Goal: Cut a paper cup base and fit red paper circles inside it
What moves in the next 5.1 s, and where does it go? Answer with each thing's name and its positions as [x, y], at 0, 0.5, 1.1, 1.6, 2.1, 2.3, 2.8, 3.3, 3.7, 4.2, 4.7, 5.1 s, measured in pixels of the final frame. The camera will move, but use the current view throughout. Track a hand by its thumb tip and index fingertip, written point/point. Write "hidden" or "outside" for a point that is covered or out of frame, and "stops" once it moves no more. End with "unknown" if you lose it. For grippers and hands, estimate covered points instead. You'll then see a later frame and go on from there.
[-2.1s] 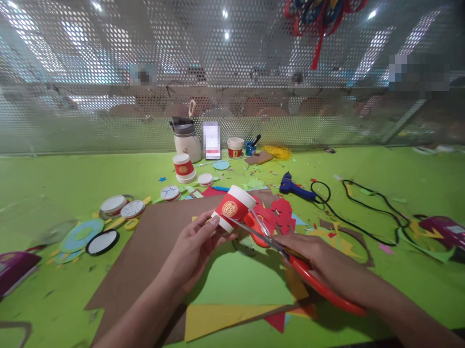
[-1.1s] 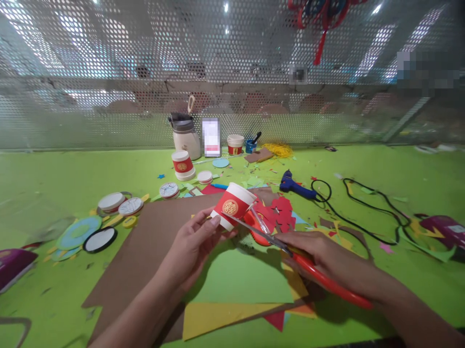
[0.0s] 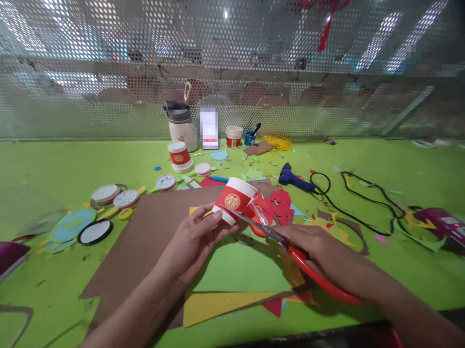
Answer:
left hand: [223, 212]/[223, 204] [224, 210]/[218, 200] [230, 214]/[220, 201] [223, 208]/[224, 203] [222, 208]/[224, 201] [223, 208]/[224, 200] [225, 212]/[223, 201] [220, 209]/[220, 194] [221, 209]/[219, 197] [222, 210]/[219, 198] [216, 205]/[218, 197] [221, 209]/[227, 203]
right hand: [290, 251]/[268, 240] [290, 250]/[264, 232] [287, 250]/[268, 243] [290, 249]/[265, 228] [286, 249]/[263, 231] [287, 250]/[265, 231] [287, 247]/[263, 232] [283, 247]/[260, 230] [284, 247]/[261, 228] [279, 247]/[257, 230] [280, 251]/[260, 234] [284, 249]/[264, 230]

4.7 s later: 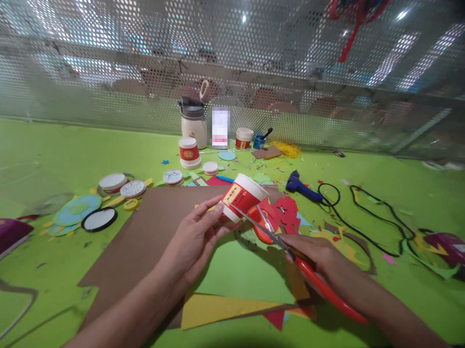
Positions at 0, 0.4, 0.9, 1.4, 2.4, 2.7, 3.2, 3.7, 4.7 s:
left hand: [225, 205]/[227, 197] [230, 209]/[236, 204] [233, 211]/[232, 201] [235, 212]/[230, 202] [232, 209]/[228, 200] [232, 209]/[228, 201] [232, 210]/[227, 202] [236, 212]/[228, 201] [233, 208]/[230, 198]

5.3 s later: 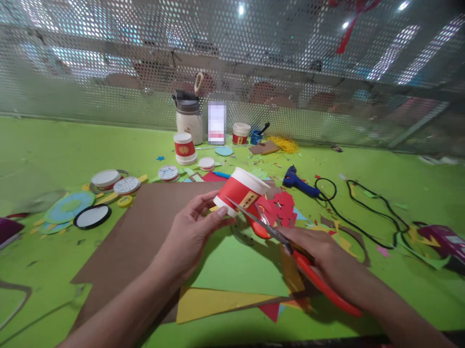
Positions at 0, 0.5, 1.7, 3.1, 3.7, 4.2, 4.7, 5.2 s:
red and white paper cup (base part): [240, 192] [237, 192] [238, 194] [235, 194] [237, 194] [234, 196] [234, 198] [229, 200]

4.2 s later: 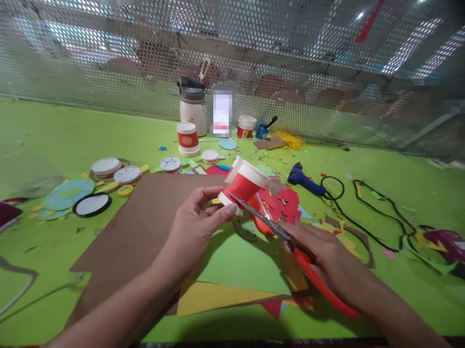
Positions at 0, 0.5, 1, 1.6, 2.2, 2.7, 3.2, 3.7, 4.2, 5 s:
red and white paper cup (base part): [240, 189] [239, 192] [233, 194] [232, 197] [227, 200] [221, 196] [217, 195] [208, 195] [212, 198] [216, 191]
red-handled scissors: [296, 251] [298, 254] [298, 253] [298, 255] [294, 247] [302, 241] [299, 218] [297, 221] stops
red and white paper cup upper wall: hidden hidden hidden hidden [263, 210] [263, 210] [263, 210] [242, 192] [242, 108] [246, 120]
left hand: [238, 203]/[228, 193] [239, 206]/[226, 194] [238, 205]/[223, 192] [238, 207]/[224, 190] [239, 205]/[226, 188] [217, 189]/[222, 190] [217, 191]/[217, 191] [211, 191]/[207, 188] [209, 189]/[206, 188] [216, 189]/[214, 181]
right hand: [295, 254]/[274, 227] [295, 255]/[276, 231] [298, 254]/[277, 232] [296, 253]/[275, 233] [303, 251]/[278, 225] [292, 238]/[284, 210] [303, 221]/[297, 206] [259, 197]/[256, 191] [243, 111]/[246, 106] [274, 146]/[274, 140]

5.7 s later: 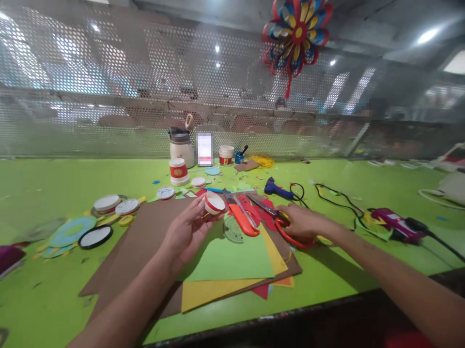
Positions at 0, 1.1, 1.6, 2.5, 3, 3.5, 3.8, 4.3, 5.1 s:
red-handled scissors: [279, 219] [263, 228] [263, 237] [265, 236] [265, 237] [266, 235] [267, 236] stops
right hand: [282, 227]/[275, 211] [248, 231]/[252, 221] [248, 247]/[253, 227] [248, 246]/[252, 225] [250, 246]/[253, 225] [252, 246]/[255, 224] [252, 246]/[255, 223] [253, 246]/[258, 228] [253, 251]/[256, 228]

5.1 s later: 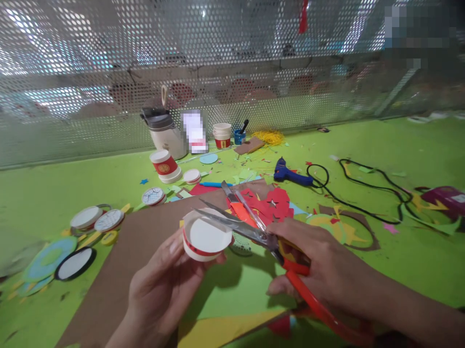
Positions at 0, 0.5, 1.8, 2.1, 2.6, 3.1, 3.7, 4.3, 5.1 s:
red and white paper cup (base part): [207, 236] [202, 235] [207, 232] [201, 231] [200, 233] [204, 238] [193, 237] [206, 223] [202, 227]
left hand: [185, 235]/[199, 216] [183, 228]/[198, 215] [190, 234]/[211, 220] [183, 233]/[203, 214] [179, 232]/[203, 216] [185, 235]/[209, 221] [177, 228]/[203, 221] [198, 234]/[202, 212] [186, 230]/[201, 214]
right hand: [266, 289]/[267, 248] [268, 287]/[267, 250] [270, 284]/[269, 242] [270, 285]/[270, 245] [273, 283]/[269, 242] [274, 287]/[270, 245] [274, 287]/[270, 250] [270, 275]/[268, 242] [271, 276]/[267, 244]

